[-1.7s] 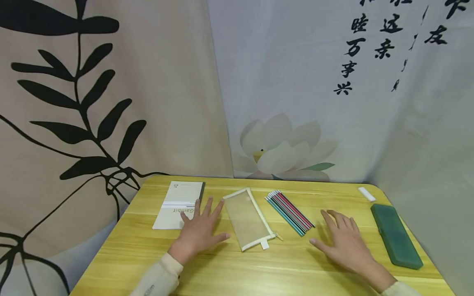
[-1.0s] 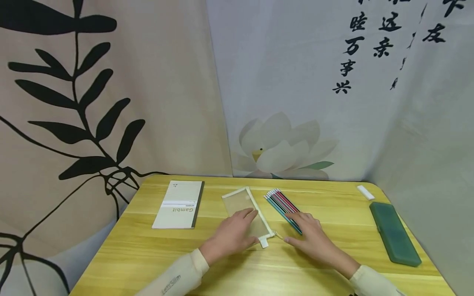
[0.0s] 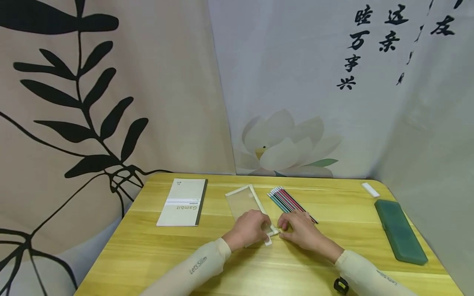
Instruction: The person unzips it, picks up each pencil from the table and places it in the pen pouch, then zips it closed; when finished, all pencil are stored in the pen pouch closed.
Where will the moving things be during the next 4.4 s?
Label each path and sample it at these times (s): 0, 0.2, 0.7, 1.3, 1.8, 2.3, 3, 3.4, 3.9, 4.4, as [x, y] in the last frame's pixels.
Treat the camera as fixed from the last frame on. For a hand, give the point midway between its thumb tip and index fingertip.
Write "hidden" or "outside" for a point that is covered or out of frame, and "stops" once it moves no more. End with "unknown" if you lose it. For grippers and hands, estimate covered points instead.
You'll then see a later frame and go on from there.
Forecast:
cream mesh zipper pen pouch: [249, 214] [249, 214] [247, 214] [241, 218] [251, 220] [250, 224] [257, 228] [257, 227] [256, 226] [253, 226]
left hand: [265, 233] [263, 233] [257, 235] [257, 237] [259, 240] [266, 244] [272, 251] [272, 252] [269, 248] [268, 245]
right hand: [275, 232] [276, 232] [273, 228] [270, 224] [268, 216] [260, 209] [258, 201] [254, 195] [254, 194] [257, 197]

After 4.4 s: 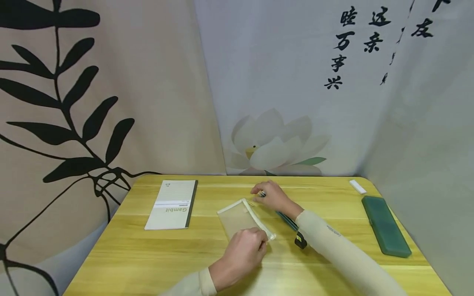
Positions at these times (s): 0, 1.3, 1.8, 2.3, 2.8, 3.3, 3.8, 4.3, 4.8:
cream mesh zipper pen pouch: [244, 226] [245, 226] [246, 235] [247, 234] [247, 234] [249, 236] [245, 236] stops
left hand: [259, 244] [261, 240] [244, 206] [240, 201] [238, 201] [239, 204] [235, 206] [228, 207] [229, 210]
right hand: [248, 197] [251, 217] [249, 215] [246, 215] [246, 218] [246, 216] [248, 216] stops

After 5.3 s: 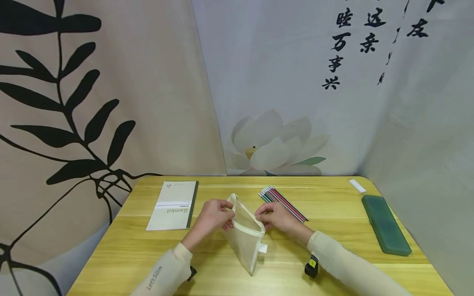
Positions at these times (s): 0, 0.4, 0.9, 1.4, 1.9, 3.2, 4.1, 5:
right hand: [252, 217] [254, 216] [276, 196] [286, 192] [284, 196] stops

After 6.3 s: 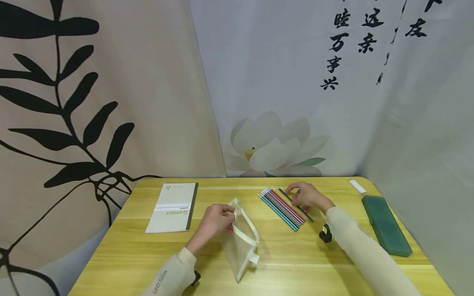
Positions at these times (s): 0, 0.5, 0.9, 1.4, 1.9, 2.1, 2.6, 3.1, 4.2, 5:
black pencil: [295, 205] [291, 198] [271, 207] [259, 224] [253, 224] [252, 224] [250, 228] [244, 231] hidden [247, 233]
right hand: [284, 199] [281, 190] [262, 198] [248, 217] [241, 216] [240, 217] [238, 218] [234, 219] [236, 221] [266, 199]

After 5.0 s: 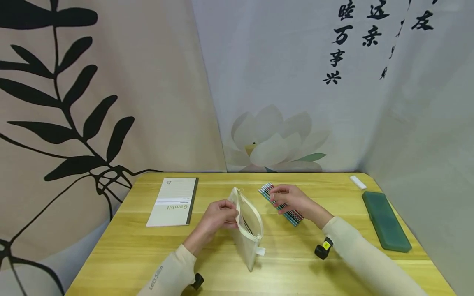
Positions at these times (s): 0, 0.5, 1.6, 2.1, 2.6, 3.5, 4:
cream mesh zipper pen pouch: [246, 229] [249, 228] [251, 239] stops
black pencil: [247, 228] hidden [242, 253] stops
red pencil: [289, 201] [289, 201] [289, 201] [293, 199] [292, 199] [279, 208] [267, 219]
right hand: [266, 194] [282, 190] [280, 193] [281, 194] [281, 194] [263, 195] [255, 208]

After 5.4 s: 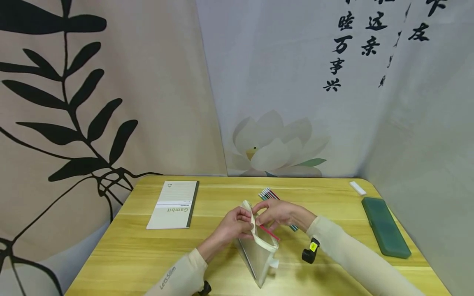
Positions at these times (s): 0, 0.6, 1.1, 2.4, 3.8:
cream mesh zipper pen pouch: [258, 247] [255, 246] [253, 243] [253, 238] [251, 234]
black pencil: [247, 260] [244, 258] [242, 255] [243, 252] [242, 249]
left hand: [248, 221] [246, 220] [244, 217] [243, 215] [238, 214]
right hand: [249, 220] [248, 222] [249, 226] [249, 225] [282, 192]

